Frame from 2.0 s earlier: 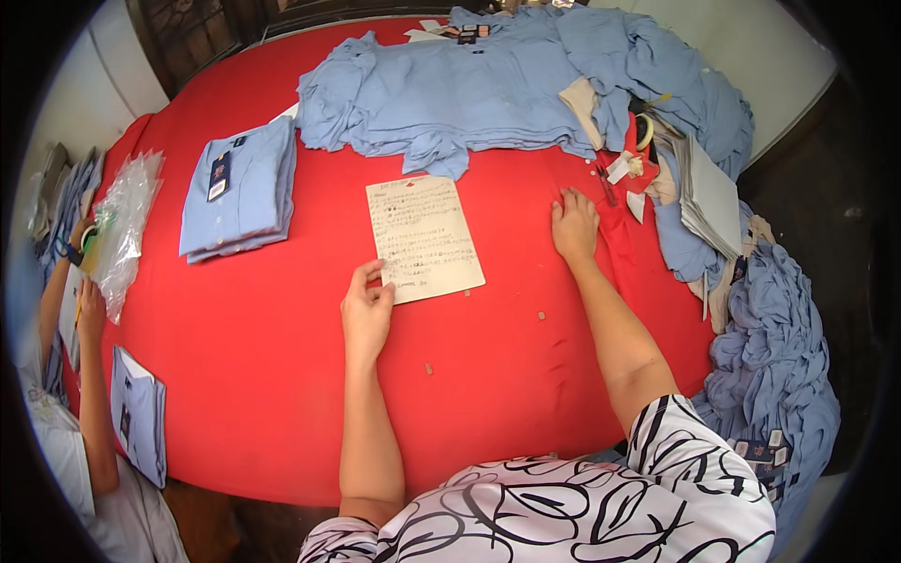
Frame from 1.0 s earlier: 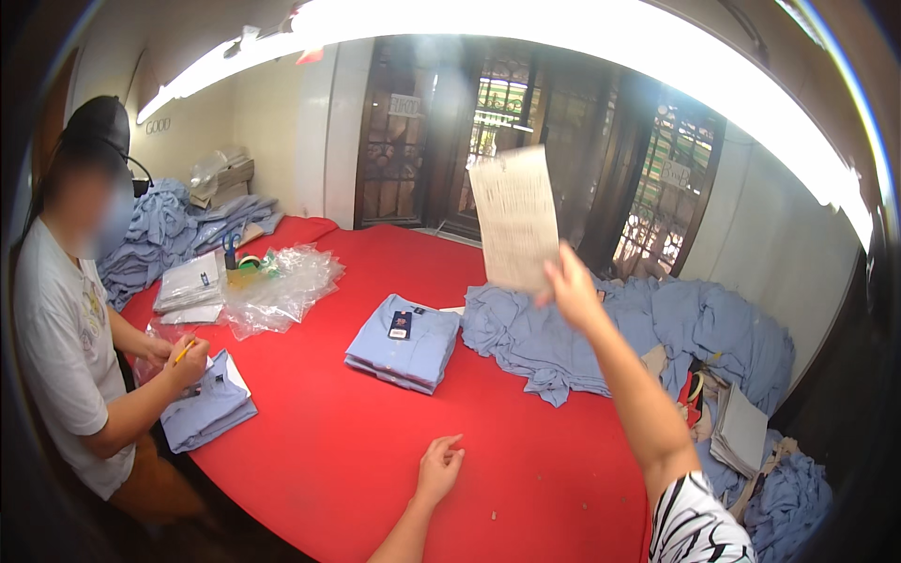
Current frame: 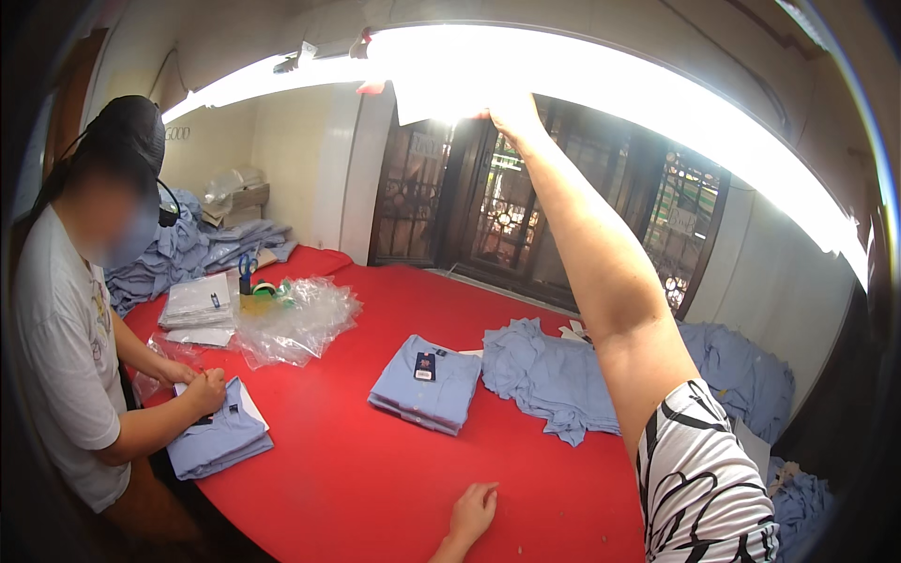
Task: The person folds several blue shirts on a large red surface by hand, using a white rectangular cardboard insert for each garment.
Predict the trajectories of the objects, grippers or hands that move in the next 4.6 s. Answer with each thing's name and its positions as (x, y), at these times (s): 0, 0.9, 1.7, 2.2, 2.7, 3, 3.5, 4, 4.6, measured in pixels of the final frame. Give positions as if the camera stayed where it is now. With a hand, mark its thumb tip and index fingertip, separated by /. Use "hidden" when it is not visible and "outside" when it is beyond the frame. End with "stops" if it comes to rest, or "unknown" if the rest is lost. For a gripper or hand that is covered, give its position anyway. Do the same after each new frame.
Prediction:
light blue shirt with tag: (552, 377) (552, 377) (486, 544) outside outside outside (550, 535) (554, 536) outside
left hand: (495, 493)/(495, 484) (485, 496)/(487, 489) (522, 471)/(509, 467) (342, 541)/(344, 522) (265, 551)/(261, 538) (281, 498)/(286, 470) outside outside outside
right hand: (478, 81)/(471, 80) (602, 443)/(600, 442) (573, 524)/(575, 508) outside outside (761, 532)/(755, 537) outside/(633, 550) outside (764, 555)/(766, 526)

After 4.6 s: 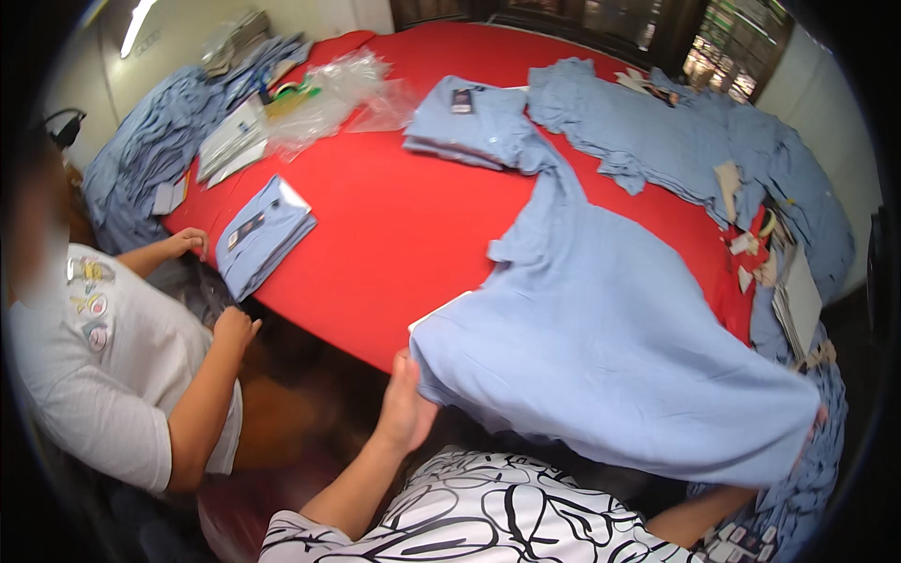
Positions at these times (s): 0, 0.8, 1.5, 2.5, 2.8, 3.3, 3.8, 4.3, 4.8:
light blue shirt with tag: (598, 345) (633, 237) (590, 317) (572, 311) (589, 297) (573, 297) (592, 295) (596, 296) (561, 305)
white rectangular cardboard insert: (801, 300) (801, 300) (801, 300) (801, 300) (801, 300) (801, 300) (801, 300) (797, 288) (684, 216)
left hand: (446, 368)/(457, 356) (483, 275)/(465, 175) (407, 390)/(424, 378) (625, 387)/(628, 381) (543, 212)/(542, 189) (489, 216)/(489, 197) (471, 213)/(471, 195) (470, 212)/(472, 192) (437, 295)/(422, 285)
right hand: (793, 443)/(808, 400) (780, 372)/(787, 358) (705, 435)/(707, 423) (674, 257)/(683, 245) (685, 236)/(697, 229) (656, 261)/(668, 244) (666, 256)/(680, 240) (774, 280)/(778, 290) (752, 304)/(741, 295)

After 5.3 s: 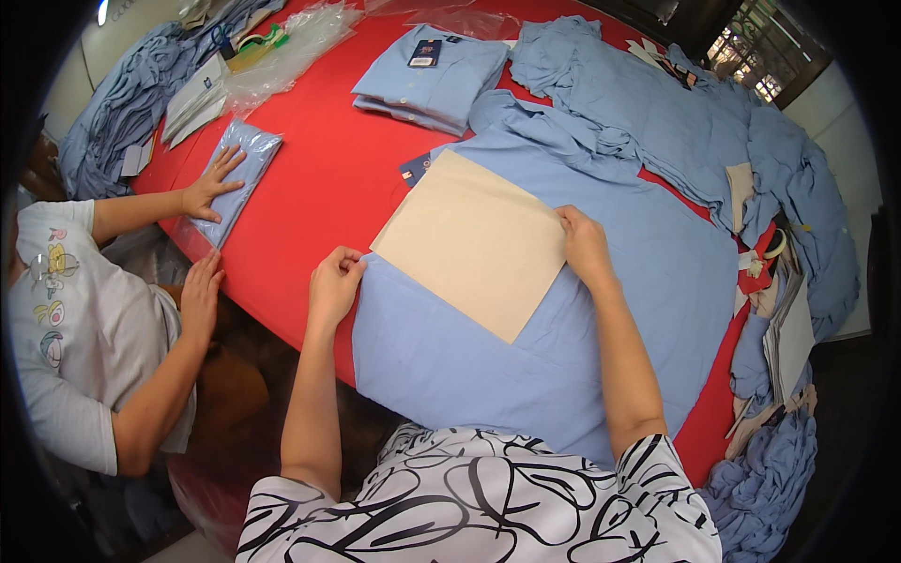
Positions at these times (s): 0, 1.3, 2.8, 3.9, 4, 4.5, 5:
light blue shirt with tag: (556, 317) (541, 321) (535, 323) (530, 330) (533, 330) (534, 322) (537, 315)
white rectangular cardboard insert: (472, 242) (451, 260) stops
left hand: (359, 262)/(357, 259) (484, 274)/(462, 228) (439, 274)/(440, 225) (441, 260)/(446, 246) (443, 257)/(447, 242) (447, 275)/(450, 232) (433, 214)/(439, 234)
right hand: (563, 218)/(556, 214) (529, 186)/(519, 155) (696, 330)/(715, 328) (573, 392)/(577, 346) (604, 370)/(616, 327) (609, 323)/(620, 311) (424, 376)/(423, 371)

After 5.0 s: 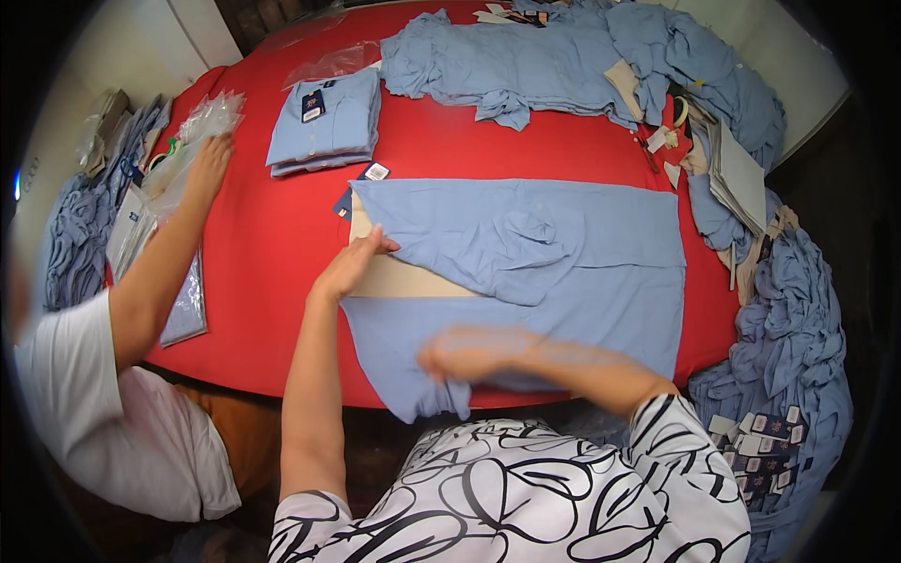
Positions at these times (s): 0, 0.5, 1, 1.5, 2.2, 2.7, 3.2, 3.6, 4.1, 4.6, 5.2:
light blue shirt with tag: (507, 274) (522, 251) (528, 235) (507, 240) (517, 233) (522, 232) (533, 236) (525, 245) (501, 236) (490, 241) (490, 242)
left hand: (379, 229)/(392, 246) (401, 238)/(391, 221) (369, 221)/(364, 211) (371, 232)/(366, 215) (374, 236)/(373, 223) (370, 244)/(376, 228) (371, 247)/(388, 236) (553, 279)/(564, 247) (512, 255)/(515, 238) (534, 228)/(537, 214) (553, 247)/(556, 226)
right hand: (438, 366)/(435, 362) (614, 344)/(628, 328) (667, 204)/(673, 206) (510, 143)/(499, 133) (603, 235)/(597, 221) (598, 255)/(589, 254) (626, 258)/(620, 255) (662, 253)/(680, 253) (546, 263)/(550, 233) (599, 247)/(612, 241) (613, 262)/(616, 257)

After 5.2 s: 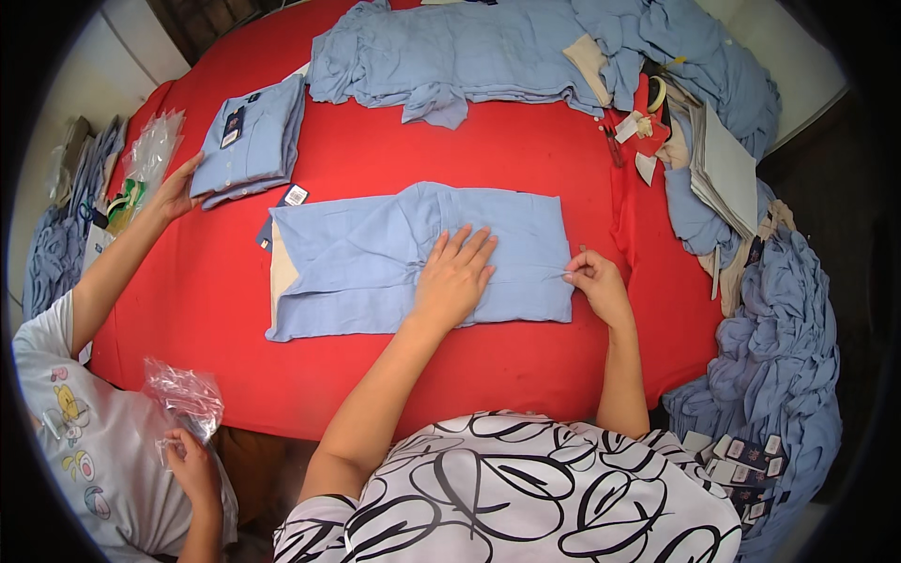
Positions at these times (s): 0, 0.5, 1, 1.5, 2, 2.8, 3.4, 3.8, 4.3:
light blue shirt with tag: (420, 263) (421, 259) (414, 259) (333, 268) (391, 256) (427, 261) (447, 337) (453, 299) (450, 295)
white rectangular cardboard insert: (283, 269) (283, 269) (283, 269) hidden hidden hidden (443, 234) (450, 219) (447, 214)
left hand: (489, 267)/(493, 242) (544, 246)/(562, 224) (563, 252)/(546, 226) (275, 269)/(266, 267) (362, 315)/(346, 324) (354, 301)/(338, 300) (340, 225)/(350, 206) (391, 218)/(391, 217) (394, 312)/(369, 308)
right hand: (567, 277)/(571, 271) (564, 251)/(571, 239) (547, 282)/(541, 266) (482, 283)/(470, 266) (457, 231)/(456, 186) (443, 361)/(432, 335) (528, 204)/(508, 187) (495, 199)/(493, 188) (483, 290)/(487, 267)

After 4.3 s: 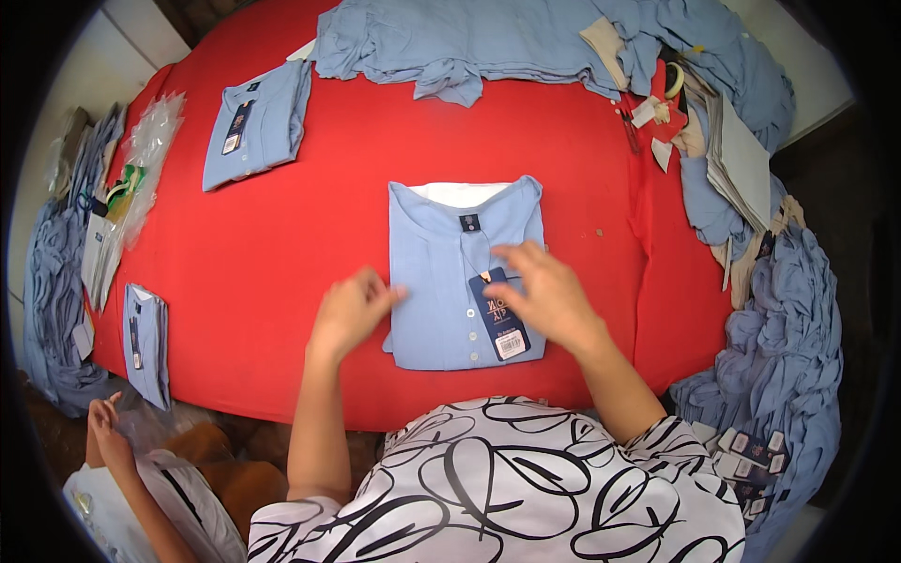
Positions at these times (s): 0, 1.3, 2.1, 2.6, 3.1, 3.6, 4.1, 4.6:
light blue shirt with tag: (465, 279) (466, 278) (442, 290) (236, 123) (264, 128) (221, 127) (180, 135) (180, 135)
white rectangular cardboard insert: (462, 194) (462, 194) (427, 207) (224, 59) (255, 77) (224, 82) hidden hidden
stack of folded blue shirts: (258, 124) (258, 124) (258, 124) (258, 124) (258, 124) (226, 134) (189, 140) (189, 140)
light blue shirt with tag: (453, 38) (453, 38) (453, 38) (453, 38) (453, 38) (453, 32) (432, 99) (375, 230)
left hand: (405, 296)/(378, 292) (482, 315)/(459, 265) (372, 222)/(350, 195) (185, 88)/(176, 57) (237, 78)/(218, 71) (256, 144)/(265, 115) (320, 140)/(312, 139) (255, 381)/(261, 370)
right hand: (499, 275)/(504, 250) (502, 267)/(495, 247) (493, 202)/(500, 187) (270, 47)/(276, 36) (352, 75)/(356, 64) (464, 70)/(473, 56) (378, 187)/(380, 175) (542, 305)/(543, 287)

